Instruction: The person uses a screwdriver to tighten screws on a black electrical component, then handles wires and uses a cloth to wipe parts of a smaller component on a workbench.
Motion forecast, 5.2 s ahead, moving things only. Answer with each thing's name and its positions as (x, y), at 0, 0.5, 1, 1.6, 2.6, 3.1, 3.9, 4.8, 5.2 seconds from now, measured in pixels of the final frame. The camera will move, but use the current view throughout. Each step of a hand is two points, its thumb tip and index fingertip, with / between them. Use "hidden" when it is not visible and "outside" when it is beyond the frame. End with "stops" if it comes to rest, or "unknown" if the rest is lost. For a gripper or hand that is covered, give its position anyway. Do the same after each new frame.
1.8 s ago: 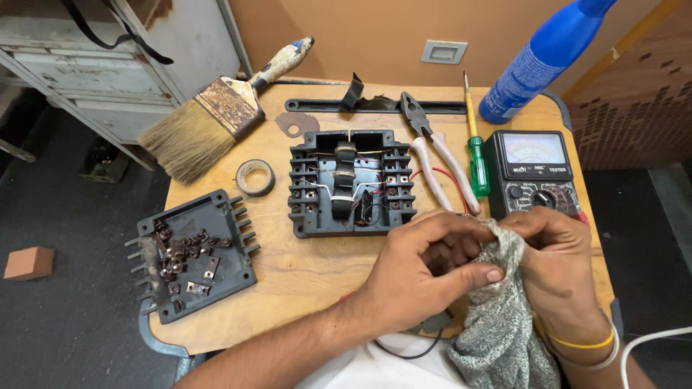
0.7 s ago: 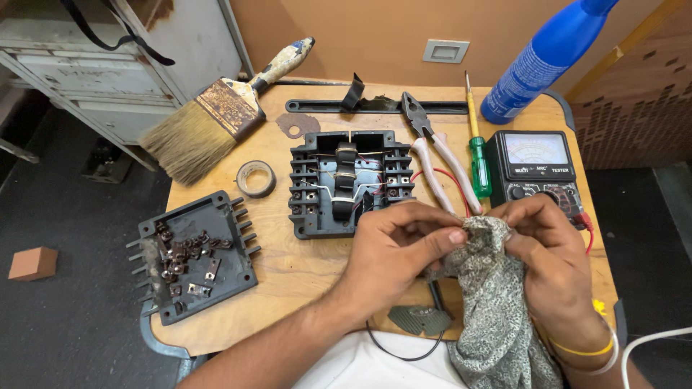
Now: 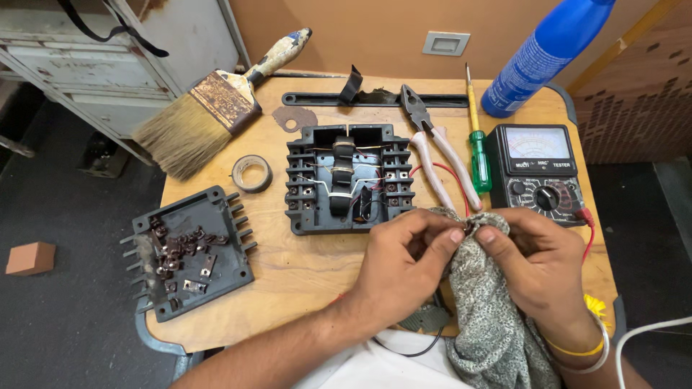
grey speckled cloth: (487, 308) (491, 316) (497, 319) (494, 315) (486, 301) (478, 299) (489, 321) (488, 309) (486, 311)
small square metal washer: (465, 228) (476, 246) (471, 241) (466, 236) hidden hidden hidden hidden hidden
small dark metal screw: hidden hidden hidden hidden hidden hidden (480, 237) (476, 242) (475, 250)
left hand: (456, 237)/(457, 232) (469, 250)/(473, 231) (472, 259)/(483, 226) (456, 255)/(456, 233) (384, 264)/(391, 243) (368, 261)/(369, 247) (474, 237)/(482, 221) (472, 251)/(475, 233) (442, 254)/(456, 247)
right hand: (481, 235)/(479, 222) (483, 250)/(473, 230) (486, 243)/(456, 230) (481, 247)/(474, 236) (507, 220)/(491, 231) (479, 245)/(473, 225) (488, 237)/(495, 230) (490, 242)/(489, 227) (483, 246)/(482, 232)

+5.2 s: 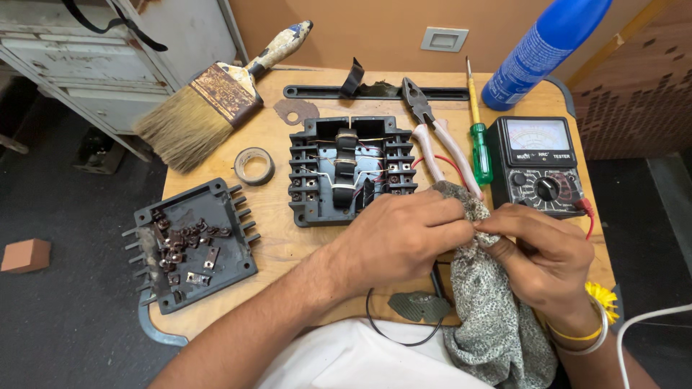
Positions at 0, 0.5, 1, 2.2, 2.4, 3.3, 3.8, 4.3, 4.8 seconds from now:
grey speckled cloth: (487, 300) (489, 306) (486, 307) (494, 275) (492, 275) (494, 297) (500, 303) (490, 288) (491, 290)
small square metal washer: hidden hidden (367, 242) (367, 242) (389, 236) (488, 210) (488, 215) (488, 220) (488, 225)
small dark metal screw: (478, 238) (476, 248) (488, 244) hidden hidden (354, 240) stops
left hand: (444, 244)/(458, 236) (480, 265)/(478, 238) (475, 247)/(477, 238) (350, 256)/(353, 244) (362, 254)/(360, 251) (480, 246)/(484, 217) (499, 252)/(497, 227) (485, 235)/(487, 215) (482, 232)/(483, 215)
right hand: (484, 237)/(483, 222) (490, 251)/(493, 231) (491, 247)/(502, 235) (532, 239)/(537, 225) (529, 239)/(534, 226) (496, 225)/(493, 204) (512, 214)/(531, 213) (498, 237)/(511, 218) (497, 231)/(503, 215)

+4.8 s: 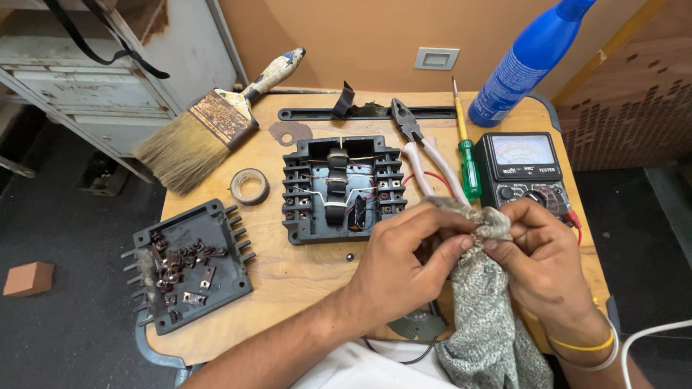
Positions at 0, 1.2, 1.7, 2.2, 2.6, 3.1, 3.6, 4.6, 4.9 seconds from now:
grey speckled cloth: (483, 303) (482, 302) (484, 309) (500, 294) (485, 318) (512, 293) stops
dark green abrasive disc fragment: (417, 326) (417, 326) (417, 326) (417, 326) (417, 326) (413, 320) (426, 209) (412, 249) (418, 240)
small square metal washer: (476, 239) hidden (460, 249) (455, 258) (391, 224) (370, 220) (400, 227) (409, 248) (417, 250)
left hand: (468, 246)/(469, 229) (462, 260)/(460, 237) (456, 258)/(454, 257) (437, 257)/(444, 259) (376, 228)/(386, 220) (358, 227)/(366, 223) (385, 233)/(395, 233) (406, 248)/(409, 245) (411, 251)/(414, 249)
right hand: (487, 244)/(492, 228) (484, 242)/(517, 229) (486, 253)/(515, 251) (553, 231)/(556, 215) (490, 295)/(521, 299) (422, 339)/(430, 306) (440, 228)/(435, 223) (423, 232)/(429, 256) (429, 227)/(430, 249)

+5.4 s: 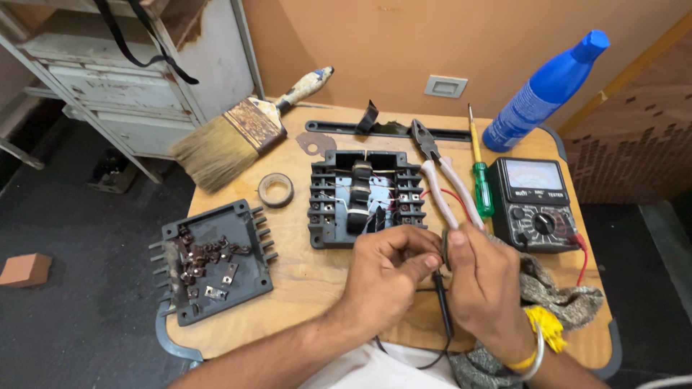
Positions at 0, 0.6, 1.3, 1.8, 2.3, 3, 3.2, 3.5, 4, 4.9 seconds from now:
dark green abrasive disc fragment: (447, 249) (439, 268) (436, 254) (445, 263) (444, 267) (441, 262) (473, 252) (467, 263) (450, 252) (495, 257)
small square metal washer: (441, 257) (436, 253) (430, 254) (439, 256) (442, 260) (440, 267) (447, 264) (449, 257) (444, 251) (444, 223)
left hand: (437, 259)/(438, 257) (434, 256)/(434, 255) (428, 255)/(428, 255) (434, 259)/(436, 259) (435, 263)/(436, 263) (438, 270)/(439, 270) (440, 264)/(443, 265) (439, 261)/(443, 259) (440, 253)/(439, 251) (438, 228)/(438, 219)
right hand: (458, 237)/(454, 258) (453, 243)/(452, 263) (447, 240)/(450, 261) (459, 248)/(454, 267) (458, 248)/(453, 264) (455, 241)/(455, 258) (486, 233)/(477, 259) (483, 254)/(482, 273) (452, 241)/(458, 259) (516, 237)/(491, 251)

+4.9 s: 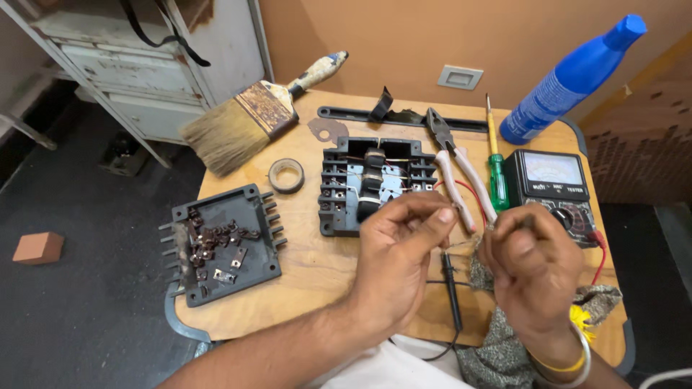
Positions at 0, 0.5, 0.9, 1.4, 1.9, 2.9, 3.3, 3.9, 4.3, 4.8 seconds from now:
dark green abrasive disc fragment: (508, 246) (520, 252) (511, 245) (477, 238) (481, 229) (476, 227) (476, 219) (476, 229) (513, 214) (476, 224)
small square metal washer: (454, 211) (476, 237) (466, 222) (471, 231) (473, 219) (470, 215) (471, 220) (470, 225) (472, 214) (469, 218)
left hand: (448, 216)/(448, 206) (459, 237)/(471, 234) (456, 227)/(465, 222) (462, 236)/(467, 232) (462, 225)/(468, 219) (463, 223)/(466, 220) (465, 225)/(466, 221) (466, 228)/(469, 225) (459, 216)/(467, 215) (460, 220)/(464, 216)
right hand: (531, 226)/(503, 240) (472, 245)/(478, 216) (530, 229)/(505, 235) (495, 219)/(488, 234) (498, 214)/(490, 230) (496, 206)/(489, 221) (495, 203)/(485, 221) (494, 205)/(486, 231) (528, 196)/(507, 220) (489, 210)/(485, 224)

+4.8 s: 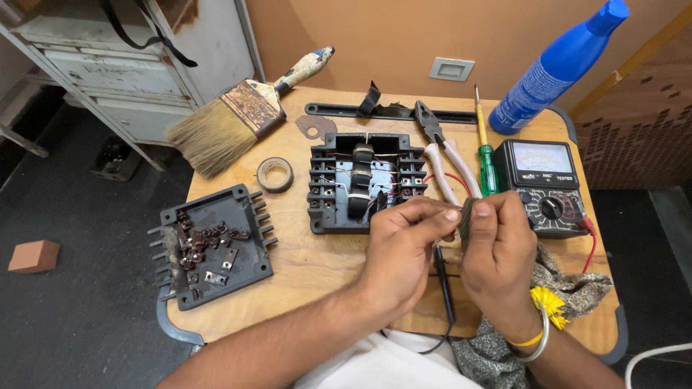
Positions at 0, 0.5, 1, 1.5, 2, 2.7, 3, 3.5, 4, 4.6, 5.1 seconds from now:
dark green abrasive disc fragment: (467, 218) (461, 226) (536, 205) (522, 240) (542, 242) (481, 212) (480, 217) (482, 207) (480, 224) (477, 214) (551, 209)
small square metal washer: (460, 213) (458, 210) (478, 231) (474, 223) (468, 214) (474, 227) (472, 231) (475, 235) (473, 224) (470, 231) (467, 219)
left hand: (451, 215)/(455, 210) (450, 215)/(455, 213) (468, 239)/(473, 237) (451, 222)/(460, 221) (456, 218)/(466, 211) (463, 232)/(467, 217) (463, 234)/(467, 219) (464, 235)/(469, 224) (465, 229)/(470, 217) (461, 232)/(465, 223) (450, 222)/(459, 216)
right hand: (479, 204)/(476, 218) (481, 202)/(472, 218) (554, 178)/(525, 205) (471, 234)/(482, 207) (537, 238)/(501, 215) (498, 200)/(490, 227) (499, 202)/(490, 226) (498, 194)/(488, 221) (499, 204)/(487, 229) (495, 202)/(486, 228) (554, 202)/(525, 206)

